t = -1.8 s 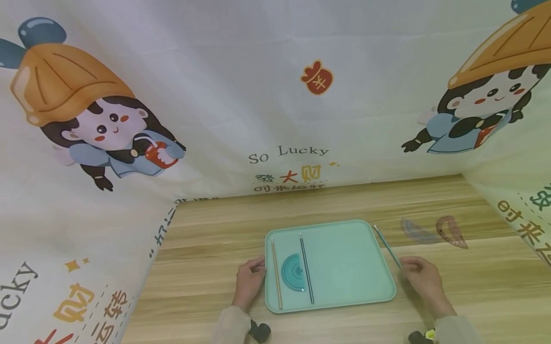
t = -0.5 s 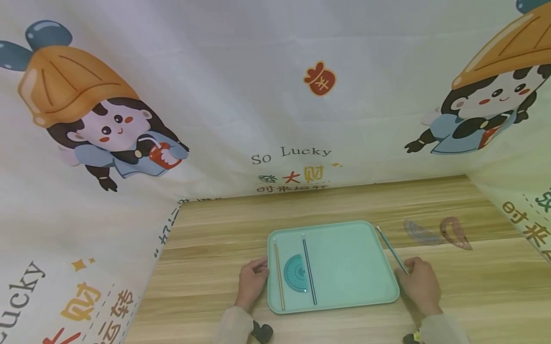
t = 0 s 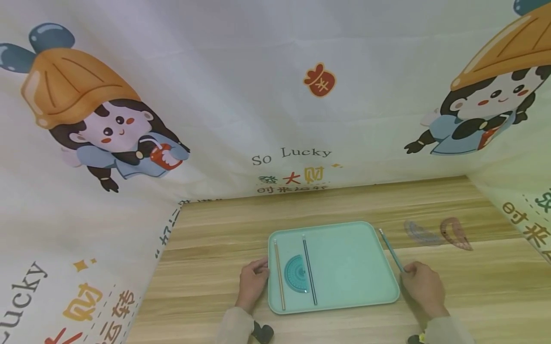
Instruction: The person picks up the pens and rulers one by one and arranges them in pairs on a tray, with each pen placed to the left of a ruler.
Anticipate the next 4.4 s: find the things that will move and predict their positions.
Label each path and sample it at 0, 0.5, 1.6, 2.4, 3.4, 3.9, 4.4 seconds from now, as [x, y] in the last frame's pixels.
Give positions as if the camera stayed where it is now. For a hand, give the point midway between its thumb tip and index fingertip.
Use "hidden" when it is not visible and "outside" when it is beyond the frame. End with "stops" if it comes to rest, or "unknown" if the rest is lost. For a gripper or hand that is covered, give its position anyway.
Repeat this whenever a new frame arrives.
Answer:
right hand: [390, 265] [389, 264] [383, 261] [380, 259] [384, 263] stops

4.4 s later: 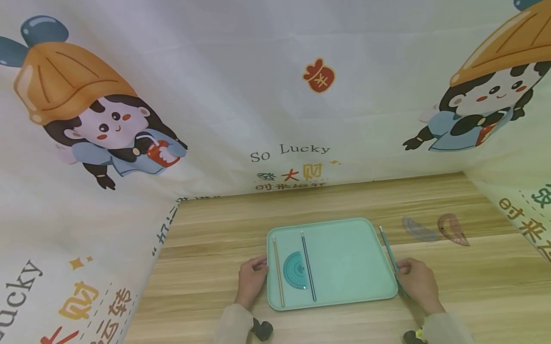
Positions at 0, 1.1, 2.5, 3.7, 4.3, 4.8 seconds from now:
right hand: [384, 263] [399, 245] [395, 223] [401, 231] [407, 227] [404, 228]

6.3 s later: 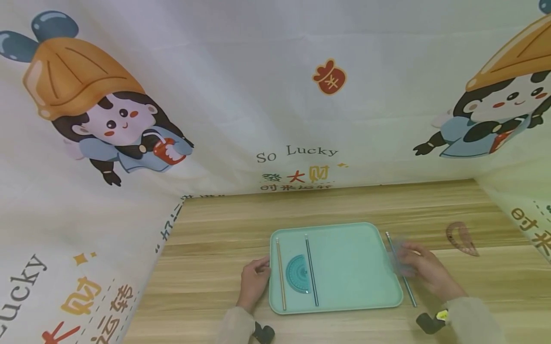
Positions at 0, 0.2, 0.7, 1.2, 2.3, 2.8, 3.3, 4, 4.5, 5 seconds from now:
pale blue transparent protractor: [401, 258] [393, 260] [382, 264] [366, 266] [344, 268] [337, 268] [334, 269] stops
right hand: [382, 246] [378, 248] [368, 252] [355, 254] [334, 257] [326, 258] stops

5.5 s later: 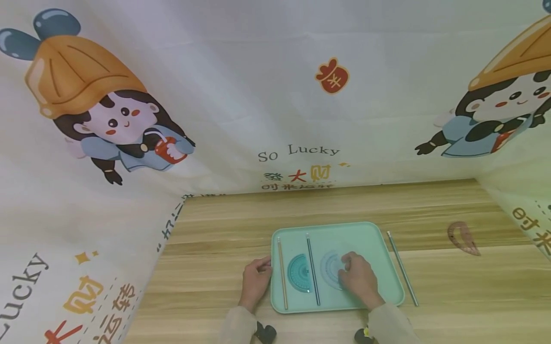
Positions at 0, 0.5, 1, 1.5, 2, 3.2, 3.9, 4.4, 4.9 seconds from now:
teal pencil: [402, 268] [402, 268] [402, 268] [402, 268] [402, 266] [402, 267] [405, 263] [399, 258] [385, 258]
right hand: [332, 259] [342, 257] [358, 257] [377, 256] [389, 261] [390, 265] [392, 260] [384, 254] [373, 255]

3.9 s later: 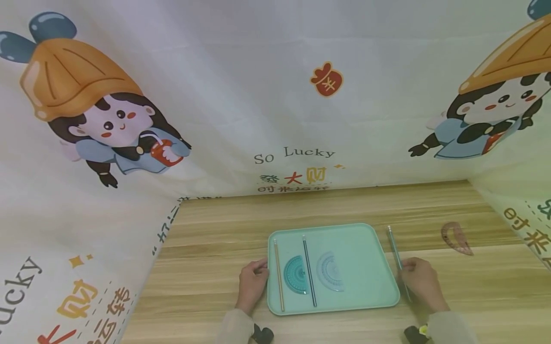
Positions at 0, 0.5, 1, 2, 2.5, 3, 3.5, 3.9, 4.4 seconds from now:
teal pencil: [399, 262] [393, 258] [380, 258] [353, 263] [349, 265] stops
right hand: [388, 260] [379, 255] [368, 256] [344, 258] [341, 261] [339, 261] stops

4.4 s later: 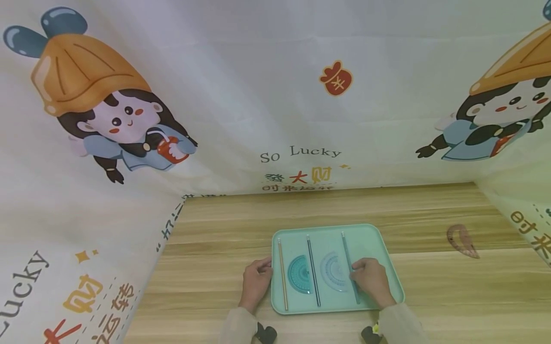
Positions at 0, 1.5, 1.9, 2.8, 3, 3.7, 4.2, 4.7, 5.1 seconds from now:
right hand: [341, 264] [352, 257] [360, 252] [388, 249] [391, 248] [415, 246] [423, 241] [429, 237] [436, 232]

